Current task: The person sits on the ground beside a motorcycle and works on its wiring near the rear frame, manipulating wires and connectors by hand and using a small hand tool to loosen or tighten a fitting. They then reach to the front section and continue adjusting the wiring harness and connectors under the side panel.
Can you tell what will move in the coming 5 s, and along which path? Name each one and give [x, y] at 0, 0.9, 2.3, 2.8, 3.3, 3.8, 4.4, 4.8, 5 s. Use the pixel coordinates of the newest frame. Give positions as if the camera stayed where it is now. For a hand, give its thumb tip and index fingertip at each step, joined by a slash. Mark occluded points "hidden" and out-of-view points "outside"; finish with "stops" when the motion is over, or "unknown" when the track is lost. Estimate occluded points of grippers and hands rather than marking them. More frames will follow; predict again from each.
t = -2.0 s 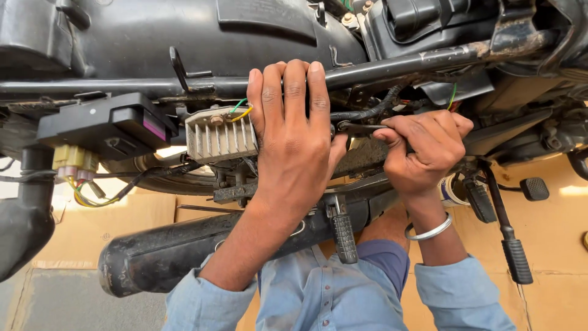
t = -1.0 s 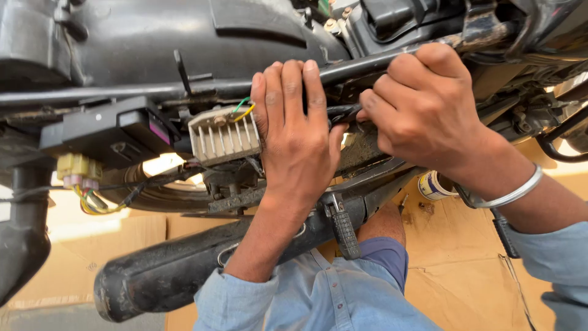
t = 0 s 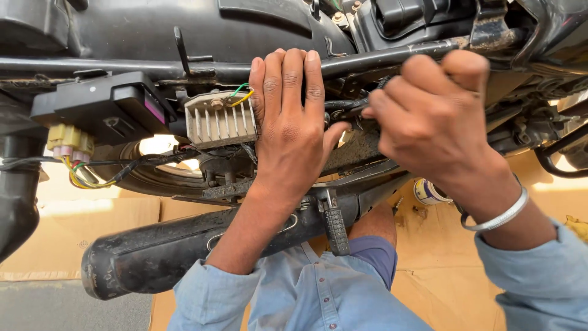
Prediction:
metal ring spanner: [364, 109] [361, 107] [398, 84] [403, 68] [366, 103] [376, 110] [391, 98] [385, 65] [364, 82]
left hand: [343, 128]/[309, 52] [338, 119]/[307, 54] [335, 119]/[301, 53] [332, 117]/[305, 55] [329, 115]/[307, 55] [344, 126]/[314, 52] [341, 125]/[308, 51] [342, 118]/[309, 53] [327, 104]/[309, 54]
right hand: [379, 100]/[387, 107] [374, 98]/[376, 98] [358, 108]/[369, 121] [357, 99]/[374, 115] [381, 102]/[380, 105] [382, 103]/[392, 110] [389, 97]/[388, 101] [353, 104]/[363, 110] [349, 116]/[360, 113]

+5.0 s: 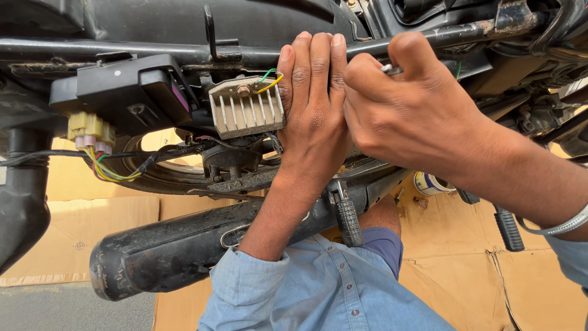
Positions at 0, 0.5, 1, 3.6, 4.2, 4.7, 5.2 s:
metal ring spanner: [389, 69] [418, 74] [395, 100] [408, 81] [390, 98] [403, 100] [456, 38]
left hand: [342, 94]/[330, 40] [357, 113]/[335, 39] [354, 108]/[334, 36] outside [3, 274]/outside [336, 193]/[353, 143] [354, 76]/[359, 25]
right hand: [371, 105]/[384, 101] [383, 86]/[391, 80] [393, 104]/[406, 102] [417, 87]/[420, 91] [402, 99]/[408, 95] [396, 87]/[409, 87] [404, 81]/[415, 84]

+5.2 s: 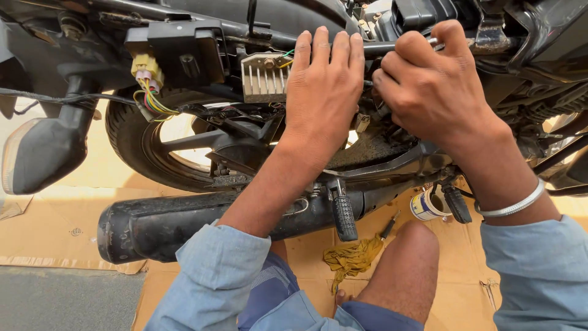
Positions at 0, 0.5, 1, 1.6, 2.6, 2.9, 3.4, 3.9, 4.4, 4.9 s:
metal ring spanner: [432, 42] [427, 45] [420, 42] [408, 67] [407, 76] [410, 79] [392, 89] [391, 90] stops
left hand: [346, 75]/[351, 29] [352, 78]/[351, 27] [348, 84]/[346, 31] [348, 93]/[345, 32] [354, 82]/[346, 31] [355, 85]/[345, 33] [358, 92]/[347, 36] [357, 90]/[348, 33] [351, 84]/[348, 29] [343, 72]/[353, 24]
right hand: [387, 78]/[397, 82] [387, 83]/[397, 91] [379, 83]/[388, 84] [379, 86]/[399, 81] [395, 95]/[402, 86] [388, 91]/[401, 80] [389, 94]/[396, 88] [387, 90]/[396, 92] [386, 93]/[395, 95] [388, 94]/[394, 96]

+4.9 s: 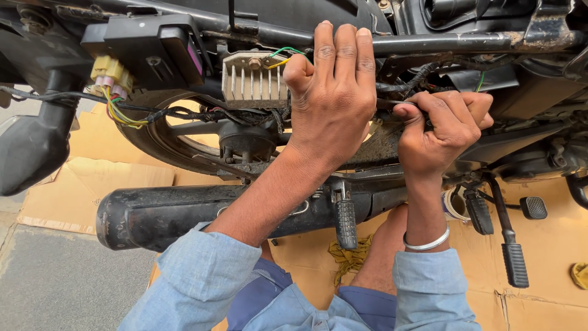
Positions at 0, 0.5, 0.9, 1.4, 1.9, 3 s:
metal ring spanner: [401, 103] [403, 108] [416, 93] [441, 73] [419, 85] [380, 110]
left hand: [346, 80]/[357, 27] [360, 91]/[362, 29] [364, 107]/[363, 27] [359, 111]/[367, 30] [364, 61]/[360, 39] [56, 56]/[35, 52]
right hand: [400, 103]/[406, 106] [400, 108]/[411, 107] [420, 94]/[434, 95] [405, 93]/[429, 97] [436, 82]/[458, 87] [385, 130]/[398, 115]

